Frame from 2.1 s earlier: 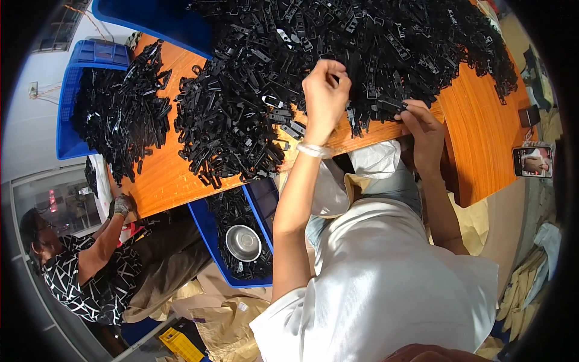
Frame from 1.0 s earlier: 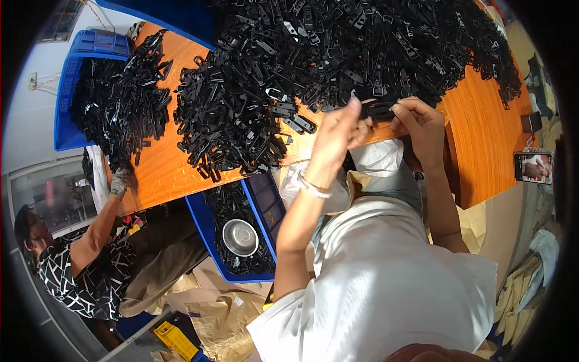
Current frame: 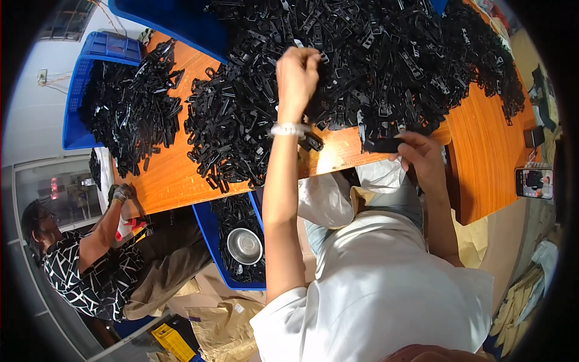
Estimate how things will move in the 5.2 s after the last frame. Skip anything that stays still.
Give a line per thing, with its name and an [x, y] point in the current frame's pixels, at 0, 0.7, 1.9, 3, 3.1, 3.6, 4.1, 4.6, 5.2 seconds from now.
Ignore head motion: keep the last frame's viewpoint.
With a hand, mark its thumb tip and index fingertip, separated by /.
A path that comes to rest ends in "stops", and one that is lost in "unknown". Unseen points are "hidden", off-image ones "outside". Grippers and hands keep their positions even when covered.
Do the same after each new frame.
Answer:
black plastic clip: [384, 145] [384, 155] [381, 125] [362, 173] [360, 182] hidden hidden hidden hidden
black plastic clip lever: hidden hidden [341, 91] [359, 170] hidden hidden hidden hidden hidden
black plastic clip spring: hidden hidden hidden hidden hidden hidden [322, 120] [368, 139] hidden
black plastic clip: hidden hidden hidden hidden hidden hidden [434, 96] [435, 100] [393, 148]
left hand: [316, 55]/[315, 55] [301, 34]/[298, 36] [333, 98]/[332, 77] [358, 178]/[356, 159] [340, 149]/[336, 138] [311, 119]/[306, 119] [331, 129]/[325, 112] [367, 146]/[361, 127] [369, 144]/[368, 137]
right hand: [400, 146]/[394, 137] [401, 156]/[396, 148] [398, 128]/[392, 118] [380, 174]/[371, 164] [377, 178]/[368, 171] [442, 130]/[441, 126] [432, 93]/[436, 86] [434, 102]/[433, 82] [402, 160]/[399, 150]

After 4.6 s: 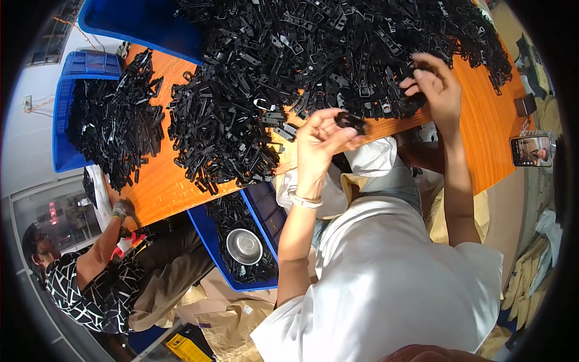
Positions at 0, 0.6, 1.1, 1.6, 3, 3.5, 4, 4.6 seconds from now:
black plastic clip: [416, 74] [378, 128] [391, 119] [391, 110] [364, 122] [358, 130] [359, 138] [397, 113]
left hand: [350, 130]/[342, 110] [351, 128]/[350, 120] [329, 101]/[317, 105] [354, 114]/[355, 109] [367, 131]/[367, 128] [369, 138]/[365, 137] [368, 140]/[368, 145] [359, 1]/outside
right hand: [415, 76]/[412, 56] [388, 140]/[384, 129] [401, 126]/[397, 118] [406, 116]/[402, 107] [380, 135]/[374, 118] [378, 143]/[372, 125] [379, 142]/[370, 129] [410, 119]/[405, 107]

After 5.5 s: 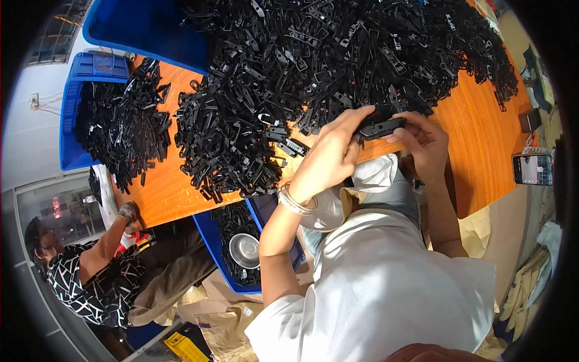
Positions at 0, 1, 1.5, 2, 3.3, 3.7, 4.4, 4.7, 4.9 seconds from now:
black plastic clip: [384, 128] [357, 173] hidden hidden hidden hidden hidden hidden hidden
black plastic clip spring: hidden hidden hidden [290, 121] [367, 169] [363, 154] hidden hidden hidden
black plastic clip: hidden hidden hidden hidden [385, 133] [389, 136] [414, 118] [397, 124] [387, 125]
left hand: [354, 139]/[368, 107] [317, 147]/[319, 138] [277, 116]/[277, 113] [298, 120]/[288, 104] [354, 151]/[379, 163] [354, 143]/[380, 138] [363, 83]/[356, 82] [369, 120]/[370, 113] [374, 131]/[378, 128]
right hand: [398, 132]/[395, 114] [372, 173]/[364, 160] [402, 149]/[401, 142] [430, 104]/[433, 98] [379, 148]/[376, 148] [384, 158]/[383, 144] [424, 126]/[422, 117] [415, 121]/[410, 116] [408, 126]/[403, 121]

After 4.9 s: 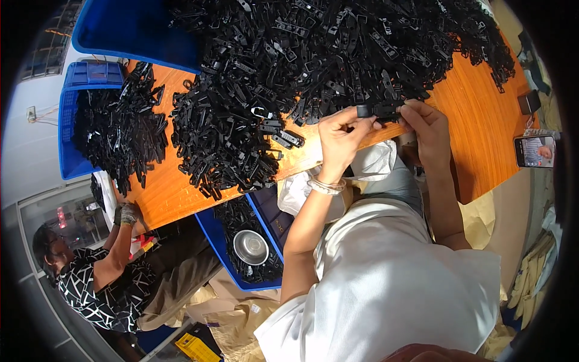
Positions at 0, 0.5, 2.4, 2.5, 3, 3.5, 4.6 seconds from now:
black plastic clip: [382, 110] [371, 119] [385, 120] [383, 126] [367, 143] [355, 160] hidden
black plastic clip lever: hidden hidden [366, 96] [366, 103] [361, 128] hidden hidden
left hand: [370, 118]/[373, 114] [382, 126]/[378, 121] [373, 97]/[382, 85] [369, 105]/[377, 98] [363, 151]/[359, 123] [330, 157]/[328, 143] [281, 144]/[282, 141]
right hand: [403, 110]/[398, 106] [390, 131]/[392, 125] [405, 119]/[398, 110] [401, 126]/[395, 116] [386, 138]/[377, 121] [371, 158]/[365, 147] [406, 138]/[405, 133]

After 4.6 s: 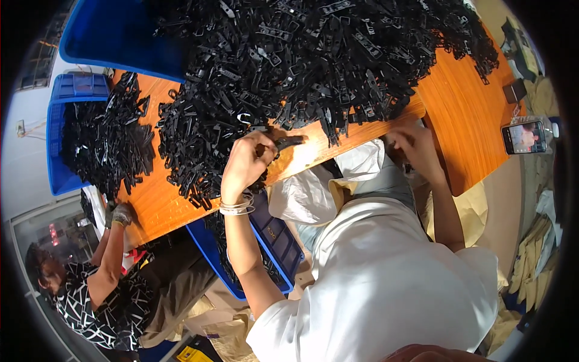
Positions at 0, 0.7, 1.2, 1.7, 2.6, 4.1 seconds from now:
black plastic clip spring: [288, 142] [291, 124] [355, 132] [355, 132] hidden hidden
black plastic clip: hidden hidden [378, 121] [362, 129] [407, 91] [368, 93]
left hand: [269, 149]/[270, 146] [286, 138]/[284, 118] [356, 143]/[350, 119] [359, 143]/[353, 120] [378, 58]/[371, 56] [383, 95]/[379, 97]
right hand: [395, 135]/[393, 131] [428, 85]/[429, 79] [400, 114]/[396, 108] [378, 134]/[372, 127] [419, 99]/[416, 92] [387, 95]/[385, 89]

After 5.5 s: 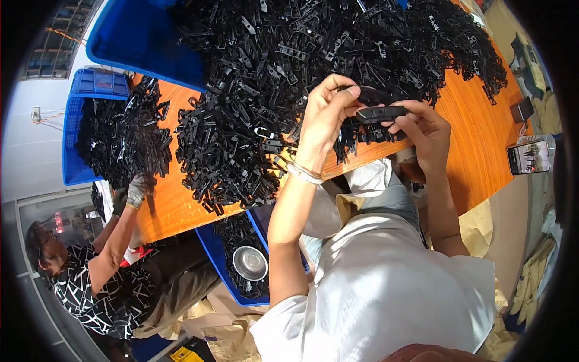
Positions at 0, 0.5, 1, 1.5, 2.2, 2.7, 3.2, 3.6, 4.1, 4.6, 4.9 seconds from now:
black plastic clip: [381, 114] [374, 126] [358, 154] [351, 167] hidden hidden hidden hidden hidden hidden hidden
black plastic clip lever: [366, 93] [368, 111] [355, 149] [347, 156] hidden hidden hidden hidden hidden hidden hidden
black plastic clip: hidden hidden hidden hidden hidden hidden [407, 134] [364, 159] [405, 134] [413, 116] [392, 116]
black plastic clip lever: hidden hidden hidden hidden hidden hidden hidden hidden hidden [369, 68] [376, 115]
left hand: [353, 84]/[356, 86] [363, 139]/[358, 112] [356, 166]/[350, 142] [350, 179]/[344, 156] [299, 156]/[298, 150] [302, 153]/[297, 147] [357, 167]/[353, 147] [360, 172]/[360, 152] [354, 84]/[352, 75] [360, 81]/[350, 70] [374, 123]/[370, 106]
right hand: [401, 118]/[397, 104] [391, 133]/[388, 115] [372, 154]/[366, 134] [364, 167]/[353, 142] [366, 181]/[360, 174] [438, 102]/[446, 102] [413, 140]/[415, 130] [376, 169]/[368, 164] [415, 138]/[410, 135] [423, 122]/[421, 116] [411, 113]/[406, 114]

